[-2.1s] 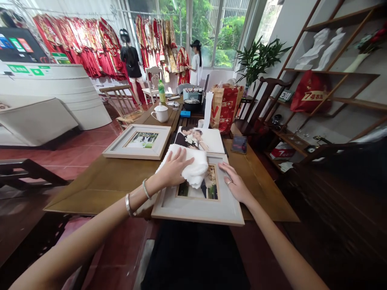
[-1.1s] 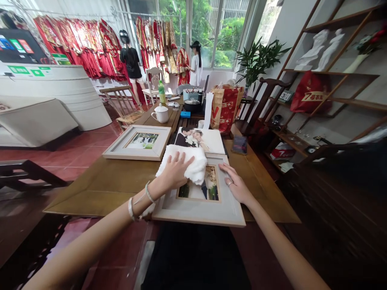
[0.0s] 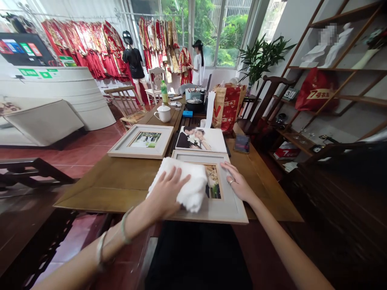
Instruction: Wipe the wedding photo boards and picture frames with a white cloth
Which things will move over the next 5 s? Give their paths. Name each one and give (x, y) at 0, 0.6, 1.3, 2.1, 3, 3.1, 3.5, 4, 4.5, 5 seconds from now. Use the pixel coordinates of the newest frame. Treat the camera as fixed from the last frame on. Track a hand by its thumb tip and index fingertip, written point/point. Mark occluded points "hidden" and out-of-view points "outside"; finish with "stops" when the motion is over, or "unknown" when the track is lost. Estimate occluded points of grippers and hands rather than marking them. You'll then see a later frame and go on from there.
white cloth: (180, 184) (188, 165) (199, 185) (219, 215) (204, 183) (203, 202) (182, 182) (175, 199) (183, 161) (184, 220)
left hand: (173, 203)/(189, 177) (192, 177)/(196, 156) (202, 201)/(207, 175) (216, 243)/(236, 206) (205, 197)/(216, 179) (199, 222)/(216, 200) (184, 197)/(192, 173) (168, 222)/(187, 191) (184, 174)/(190, 154) (175, 255)/(199, 207)

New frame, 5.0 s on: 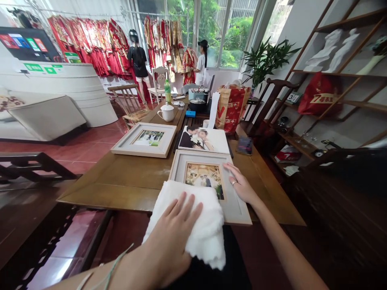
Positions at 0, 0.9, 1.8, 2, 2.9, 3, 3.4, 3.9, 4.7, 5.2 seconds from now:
white cloth: (186, 219) (198, 213) (205, 198) (202, 166) (209, 160) (210, 160) (207, 195) (207, 177) (201, 179) (202, 223)
left hand: (178, 253)/(201, 207) (198, 245)/(212, 203) (204, 220)/(215, 192) (203, 179)/(212, 159) (211, 173)/(221, 156) (213, 172)/(227, 157) (205, 214)/(226, 197) (215, 190)/(222, 169) (205, 196)/(216, 173) (205, 249)/(221, 215)
right hand: (229, 177)/(221, 166) (230, 177)/(222, 165) (229, 177)/(223, 165) (229, 176)/(224, 163) (230, 174)/(231, 157) (231, 173)/(233, 157) (231, 173)/(228, 159) (229, 174)/(227, 160) (228, 176)/(225, 161) (229, 177)/(223, 163)

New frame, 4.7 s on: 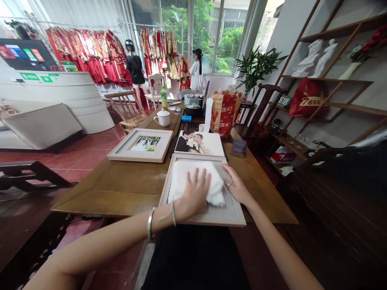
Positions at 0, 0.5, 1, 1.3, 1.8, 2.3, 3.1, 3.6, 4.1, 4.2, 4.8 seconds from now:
white cloth: (197, 182) (199, 226) (191, 164) (192, 223) (188, 163) (182, 218) (184, 211) (184, 166) (172, 234) (176, 219) (181, 181)
left hand: (202, 198)/(211, 176) (201, 251)/(217, 217) (193, 178)/(204, 160) (186, 248)/(208, 212) (194, 174)/(199, 155) (181, 245)/(197, 210) (176, 233)/(197, 200) (186, 177)/(191, 158) (152, 274)/(183, 225) (162, 247)/(185, 207) (177, 201)/(193, 177)

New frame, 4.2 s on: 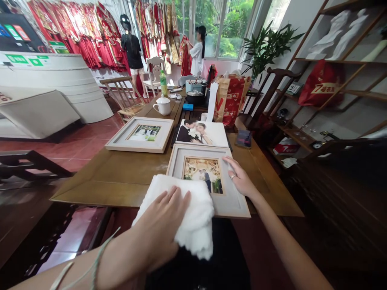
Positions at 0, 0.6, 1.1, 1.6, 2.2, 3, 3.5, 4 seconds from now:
white cloth: (177, 211) (182, 172) (182, 177) (189, 201) (190, 155) (197, 173) (201, 196) (199, 162)
left hand: (163, 240)/(186, 199) (178, 192)/(195, 168) (176, 195)/(195, 169) (174, 224)/(206, 193) (195, 170)/(200, 149) (199, 190)/(207, 165) (202, 221)/(215, 188) (203, 177)/(211, 156)

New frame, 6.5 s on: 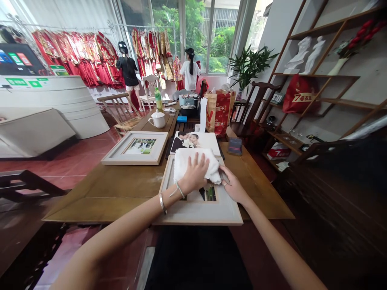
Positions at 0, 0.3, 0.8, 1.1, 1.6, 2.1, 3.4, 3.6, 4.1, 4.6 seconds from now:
white cloth: (196, 166) (203, 223) (195, 169) (197, 210) (194, 168) (198, 227) (187, 167) (183, 190) (179, 175) (172, 211)
left hand: (202, 178)/(209, 160) (206, 239)/(221, 208) (203, 182)/(208, 161) (202, 233)/(216, 203) (199, 180)/(209, 161) (203, 262)/(220, 222) (194, 179)/(202, 163) (192, 204)/(198, 187) (184, 188)/(191, 166) (170, 233)/(186, 202)

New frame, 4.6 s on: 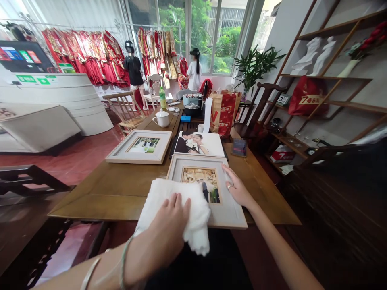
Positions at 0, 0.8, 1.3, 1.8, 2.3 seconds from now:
white cloth: (175, 211) (172, 189) (180, 183) (208, 210) (202, 173)
left hand: (173, 234)/(189, 203) (171, 206)/(184, 182) (184, 195)/(188, 174) (210, 236)/(224, 202) (208, 182)/(215, 167)

